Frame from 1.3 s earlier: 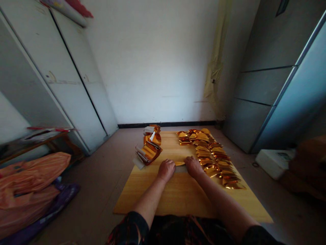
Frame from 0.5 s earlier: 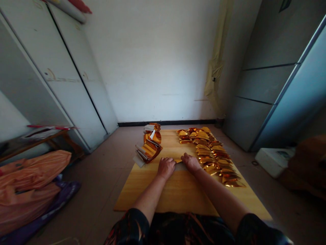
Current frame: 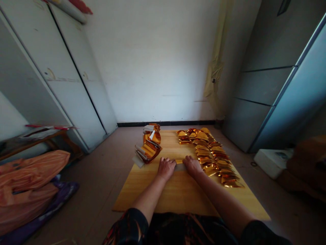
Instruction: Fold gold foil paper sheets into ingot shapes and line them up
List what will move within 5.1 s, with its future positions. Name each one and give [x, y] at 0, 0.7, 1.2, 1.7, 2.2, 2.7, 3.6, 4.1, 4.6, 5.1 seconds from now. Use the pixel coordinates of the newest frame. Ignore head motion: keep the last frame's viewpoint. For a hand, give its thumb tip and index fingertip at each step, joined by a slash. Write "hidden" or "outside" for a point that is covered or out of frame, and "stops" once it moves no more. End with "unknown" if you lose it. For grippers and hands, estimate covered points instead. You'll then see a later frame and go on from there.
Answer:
left hand: [174, 164]/[176, 165] [174, 165]/[176, 165] [174, 165]/[176, 164] [169, 163]/[172, 163] [166, 164]/[173, 163] [172, 168]/[173, 165] [172, 165]/[172, 166] [172, 163]/[171, 166] [170, 168]/[173, 166] [169, 171]/[172, 169]
right hand: [186, 163]/[185, 164] [184, 158]/[183, 158] [177, 163]/[182, 158] unknown

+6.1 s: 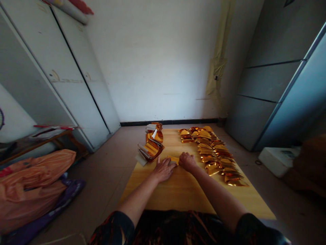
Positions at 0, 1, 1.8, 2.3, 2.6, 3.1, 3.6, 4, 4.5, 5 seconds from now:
right hand: [180, 160]/[180, 161] [183, 161]/[180, 158] [182, 163]/[179, 164] [183, 163]/[180, 165] [181, 166]/[178, 168] [181, 167]/[176, 168] [180, 166]/[176, 168] [180, 166]/[176, 167] [180, 166]/[176, 167] [182, 163]/[179, 165]

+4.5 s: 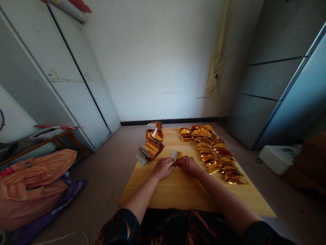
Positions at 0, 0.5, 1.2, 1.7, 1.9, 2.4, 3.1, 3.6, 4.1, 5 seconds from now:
gold foil paper sheet: [176, 157] [174, 157] [177, 161] [178, 161] [179, 161] [179, 162] [179, 162] [176, 165] [176, 160] [177, 160]
left hand: [172, 165]/[176, 163] [173, 165]/[177, 164] [175, 165]/[179, 164] [177, 166]/[179, 163] [177, 166]/[180, 160] [178, 167]/[179, 167] [174, 167]/[179, 167] [171, 164]/[177, 166] [175, 167]/[177, 166] [176, 166]/[178, 164]
right hand: [181, 164]/[177, 165] [182, 161]/[179, 164] [184, 160]/[179, 161] [185, 165]/[181, 160] [185, 164]/[180, 159] [181, 165]/[179, 165] [184, 163]/[181, 162] [182, 160]/[179, 160] [183, 167]/[179, 165] [180, 169]/[179, 167]

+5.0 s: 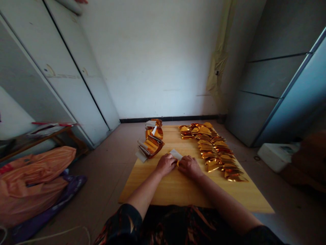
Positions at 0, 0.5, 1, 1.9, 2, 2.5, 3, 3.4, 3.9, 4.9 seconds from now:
right hand: [180, 167]/[179, 165] [180, 163]/[181, 166] [180, 165]/[179, 162] [183, 161]/[182, 162] [183, 161]/[182, 162] [182, 159]/[183, 160] [182, 159]/[183, 160] [183, 160]/[182, 160] [182, 161]/[182, 159] [180, 167]/[178, 166]

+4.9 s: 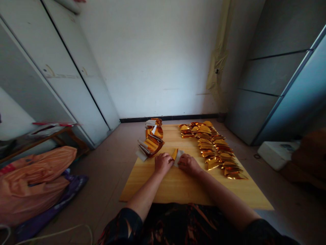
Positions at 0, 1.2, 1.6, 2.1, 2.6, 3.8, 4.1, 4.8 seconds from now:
right hand: [180, 166]/[178, 165] [177, 159]/[178, 161] [177, 159]/[178, 159] [176, 159]/[177, 160] [180, 161]/[178, 160] [181, 165]/[176, 165] [186, 166]/[179, 164] [182, 162]/[180, 163]

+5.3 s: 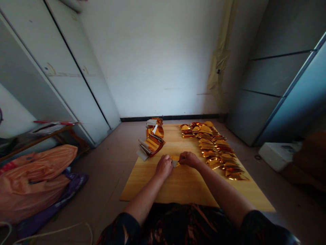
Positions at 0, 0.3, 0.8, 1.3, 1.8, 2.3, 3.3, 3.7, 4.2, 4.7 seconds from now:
left hand: [170, 162]/[172, 165] [171, 162]/[173, 164] [173, 165]/[177, 163] [173, 169]/[179, 166] [172, 170]/[178, 167] [171, 170]/[176, 167] [173, 171]/[179, 165] [173, 171]/[179, 165] [173, 166]/[175, 165] [174, 167]/[172, 164]

